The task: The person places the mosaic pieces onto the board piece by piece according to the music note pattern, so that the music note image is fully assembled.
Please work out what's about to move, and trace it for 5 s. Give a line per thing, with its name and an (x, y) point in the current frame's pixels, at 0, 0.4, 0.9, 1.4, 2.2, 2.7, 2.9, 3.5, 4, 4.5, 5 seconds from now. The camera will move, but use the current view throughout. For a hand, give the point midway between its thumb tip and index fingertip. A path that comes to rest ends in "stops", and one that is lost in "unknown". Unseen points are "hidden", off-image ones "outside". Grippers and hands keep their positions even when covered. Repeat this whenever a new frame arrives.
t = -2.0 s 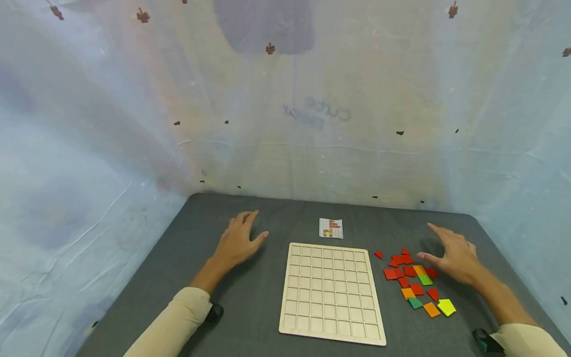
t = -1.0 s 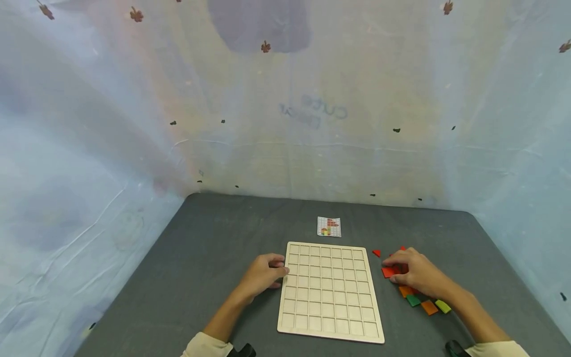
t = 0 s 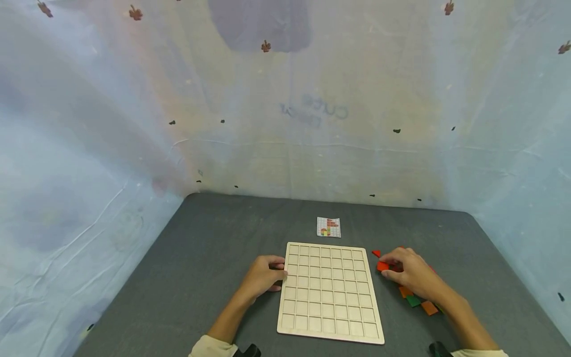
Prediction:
red square mosaic tile: (383, 267) (372, 264) (359, 260) (347, 258) (333, 252) (328, 251) stops
right hand: (377, 268) (366, 265) (352, 263) (342, 261) (328, 255) (323, 255) (323, 255) (324, 253) (323, 252) (329, 249) (344, 248)

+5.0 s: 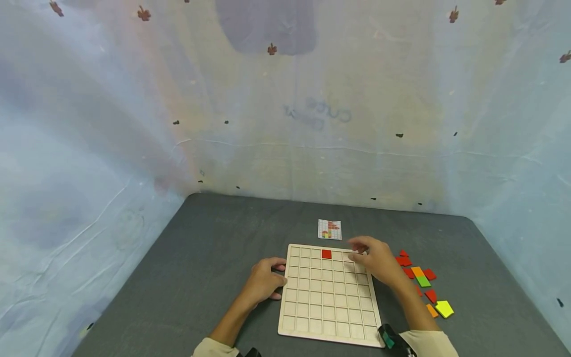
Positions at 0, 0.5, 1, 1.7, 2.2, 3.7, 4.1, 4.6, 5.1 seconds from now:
red triangular mosaic tile: (378, 256) (378, 256) (378, 256) (378, 258) (377, 258) (366, 253) (358, 252) (346, 251) (339, 251)
right hand: (346, 251) (359, 250) (369, 254) (373, 260) (371, 261) (360, 257) (351, 257) (339, 255) (333, 255)

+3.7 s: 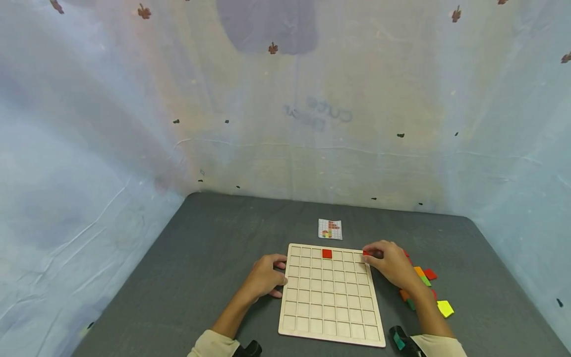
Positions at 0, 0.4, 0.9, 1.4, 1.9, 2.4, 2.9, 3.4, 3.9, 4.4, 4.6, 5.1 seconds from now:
red triangular mosaic tile: (367, 253) (358, 252) (347, 251) (340, 251) (336, 252) stops
right hand: (360, 257) (351, 257) (339, 254) (334, 255) (330, 256) (334, 257) (332, 258) (340, 253) (355, 252) (376, 247) (384, 249) (395, 259)

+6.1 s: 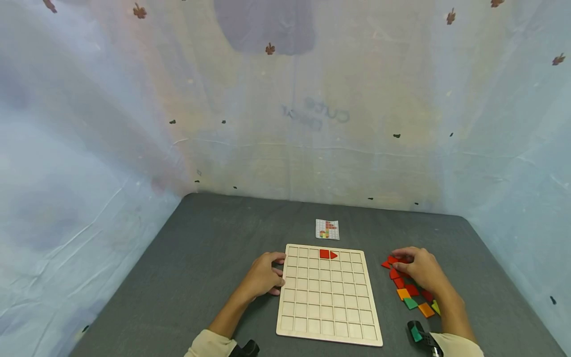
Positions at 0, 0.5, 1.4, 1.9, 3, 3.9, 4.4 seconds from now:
red square mosaic tile: (393, 260) (388, 255) (356, 256) (344, 257) (326, 260) stops
right hand: (391, 262) (385, 257) (354, 257) (341, 259) (322, 261) (322, 263) (329, 260)

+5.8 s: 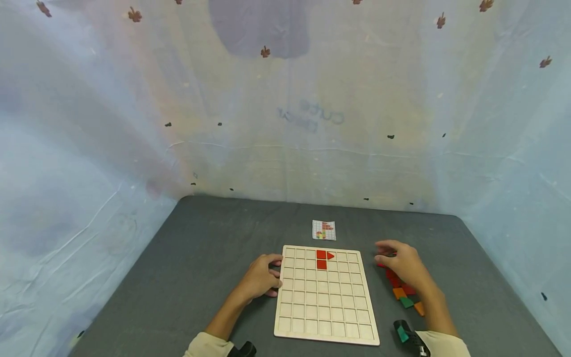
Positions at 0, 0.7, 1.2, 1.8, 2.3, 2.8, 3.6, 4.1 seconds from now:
red square mosaic tile: (401, 263) (401, 263) (401, 263) (401, 261) (397, 257) (387, 257) (367, 255) (355, 255)
right hand: (373, 253) (394, 256) (397, 259) (399, 265) (396, 261) (385, 260) (365, 259) (352, 259)

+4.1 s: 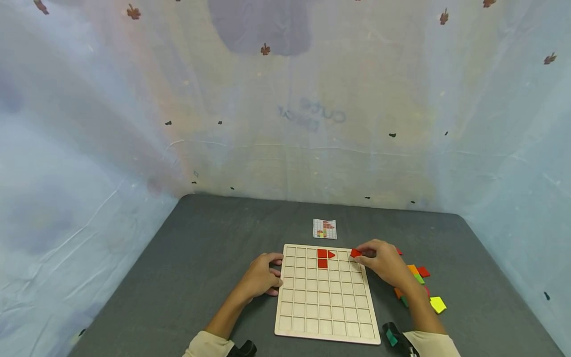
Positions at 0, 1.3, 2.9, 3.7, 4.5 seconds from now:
red square mosaic tile: (356, 254) (337, 261) stops
right hand: (353, 258) (334, 265) (340, 254) (377, 247) (391, 253)

